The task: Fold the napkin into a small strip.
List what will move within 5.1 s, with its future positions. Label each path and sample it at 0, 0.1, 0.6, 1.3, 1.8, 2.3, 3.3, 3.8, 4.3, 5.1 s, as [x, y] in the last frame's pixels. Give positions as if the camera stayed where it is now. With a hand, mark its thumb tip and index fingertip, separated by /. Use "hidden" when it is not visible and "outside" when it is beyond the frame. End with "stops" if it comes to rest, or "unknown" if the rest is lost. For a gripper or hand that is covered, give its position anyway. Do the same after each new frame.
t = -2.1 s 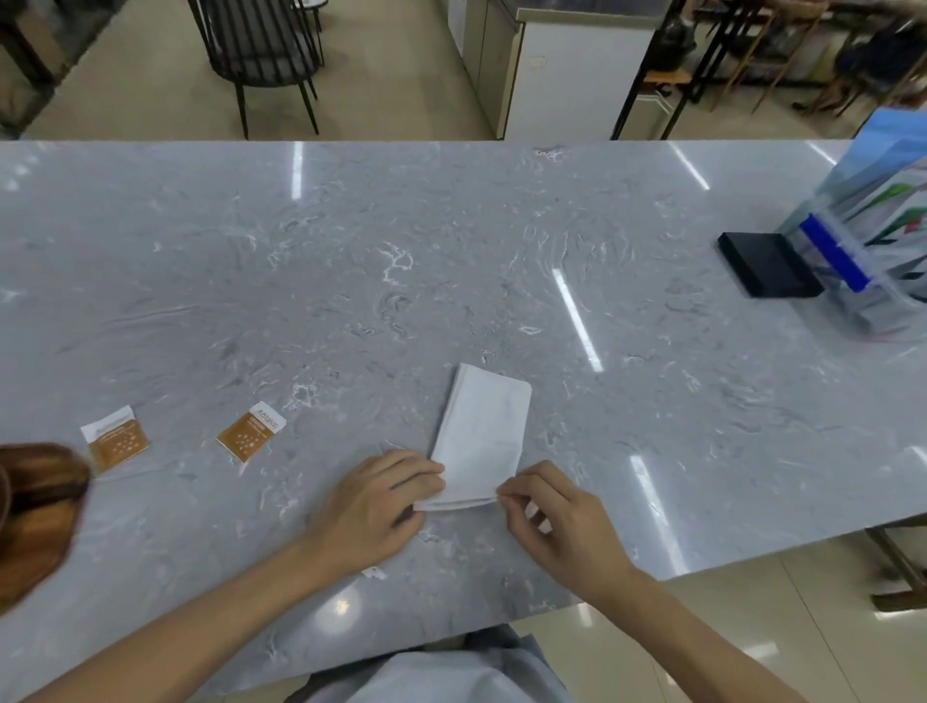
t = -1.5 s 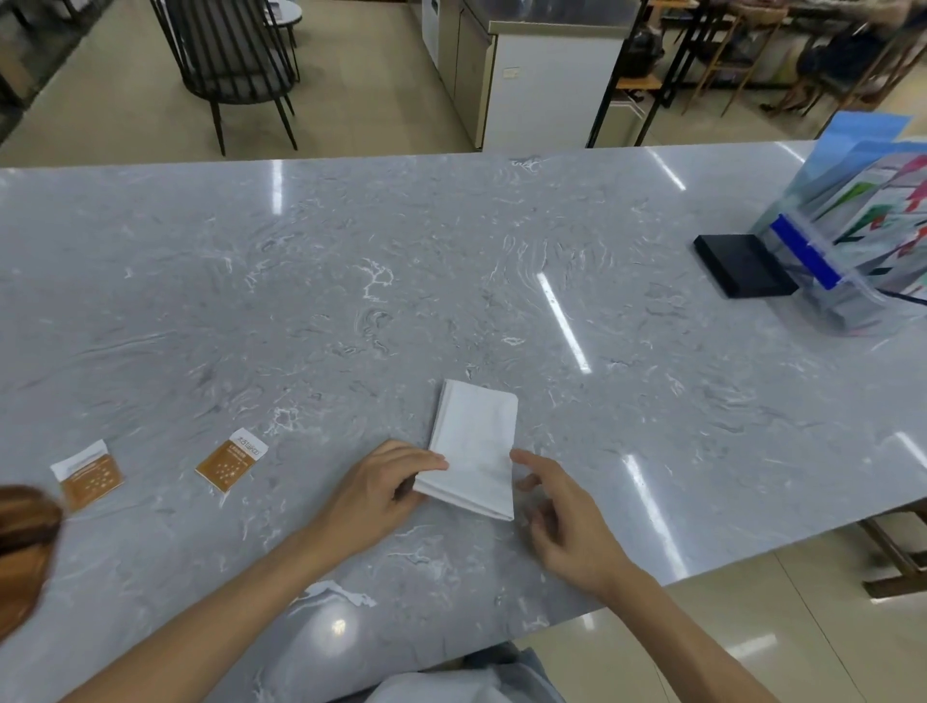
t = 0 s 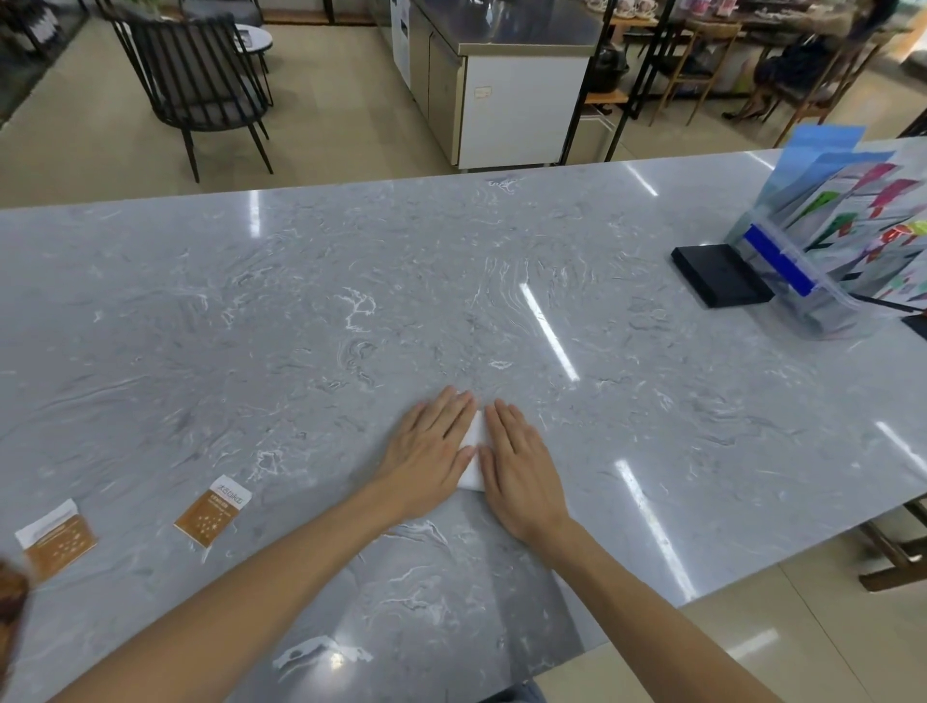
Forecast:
white paper napkin: [472, 449] [468, 452] [468, 450] [470, 441] [464, 447] [468, 443] [467, 447] [461, 442] [456, 432] [436, 519]
left hand: [469, 444]/[470, 398] [462, 446]/[460, 398] [462, 449]/[454, 397] [441, 481]/[460, 448] [442, 448]/[441, 442] [436, 430]/[439, 420] [445, 450]/[436, 416] [438, 449]/[430, 421] [425, 430]/[428, 394] [397, 494]/[392, 488]
right hand: [488, 444]/[495, 406] [483, 444]/[491, 404] [474, 450]/[487, 401] [498, 474]/[497, 453] [501, 448]/[496, 446] [499, 428]/[507, 434] [501, 438]/[516, 447] [477, 436]/[483, 448] [478, 439]/[482, 424] [487, 505]/[485, 505]

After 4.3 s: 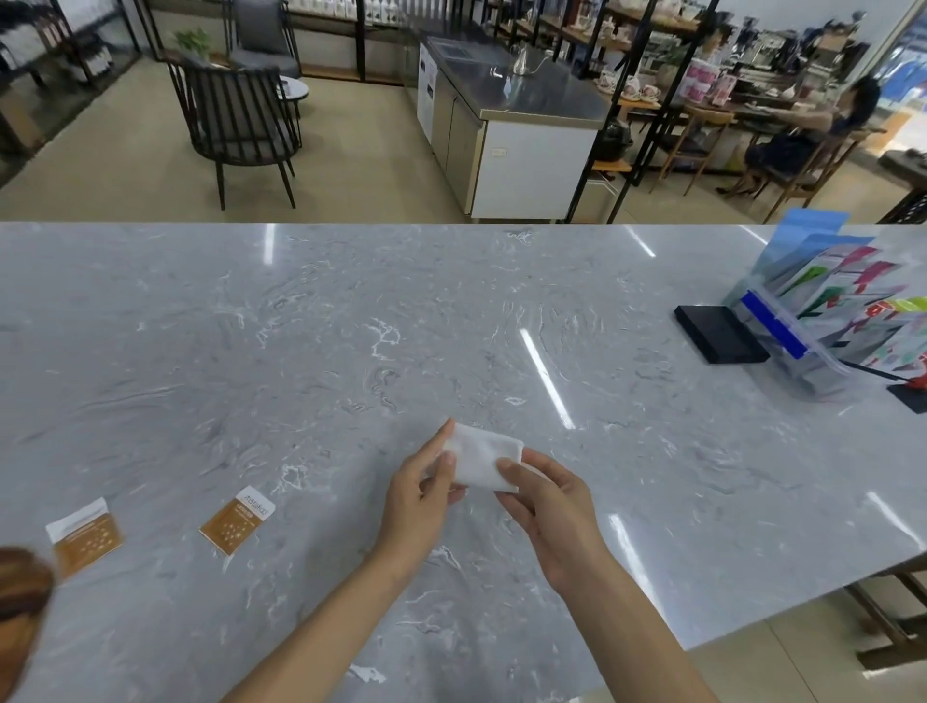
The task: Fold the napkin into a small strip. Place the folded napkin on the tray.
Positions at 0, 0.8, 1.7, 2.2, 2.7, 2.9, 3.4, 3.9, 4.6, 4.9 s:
white paper napkin: [481, 458] [465, 535] outside outside outside outside outside outside outside outside
left hand: [451, 454]/[457, 420] [430, 509]/[425, 504] outside outside outside outside outside outside outside outside
right hand: [502, 465]/[505, 452] [515, 524]/[512, 526] outside outside outside outside outside outside outside [42, 536]/[109, 504]

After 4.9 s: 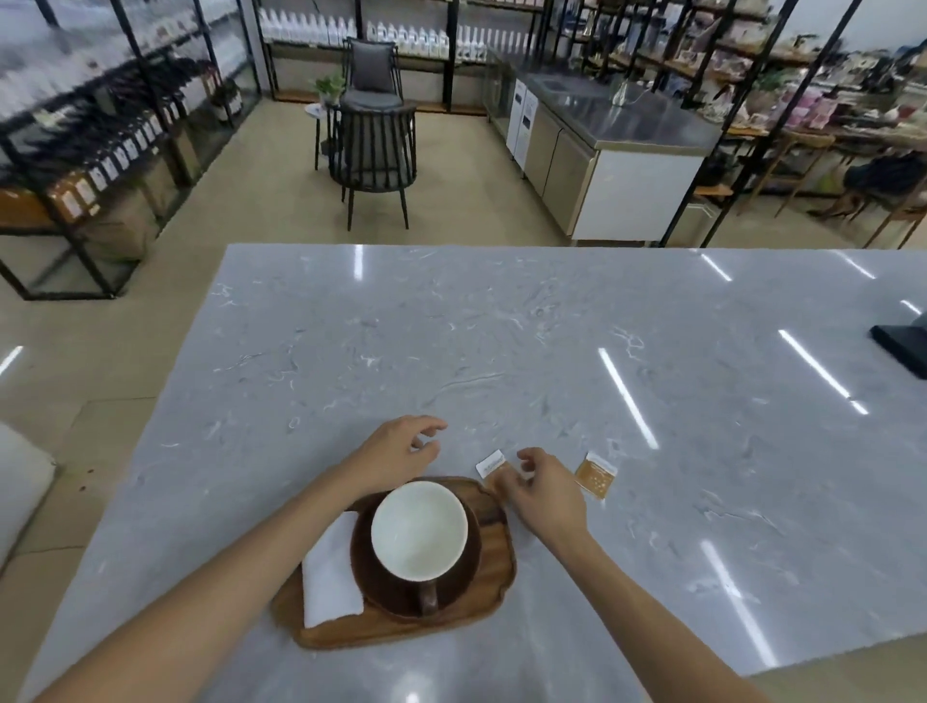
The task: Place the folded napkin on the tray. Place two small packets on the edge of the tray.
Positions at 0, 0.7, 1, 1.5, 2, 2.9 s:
small orange and white packet: [497, 471] [527, 452] [553, 460] [549, 498] [547, 496] [530, 537]
small orange and white packet: [595, 475] [594, 475] [594, 474] [593, 474] [593, 480] [548, 522]
left hand: [435, 445]/[444, 427] [521, 452]/[509, 431] [557, 452]/[562, 443] [555, 495]/[560, 484] [550, 494]/[556, 484] [536, 559]/[531, 536]
right hand: [504, 470]/[521, 454] [541, 443]/[541, 447] [576, 450]/[570, 451] [593, 477]/[603, 457] [600, 473]/[593, 469] [551, 519]/[544, 515]

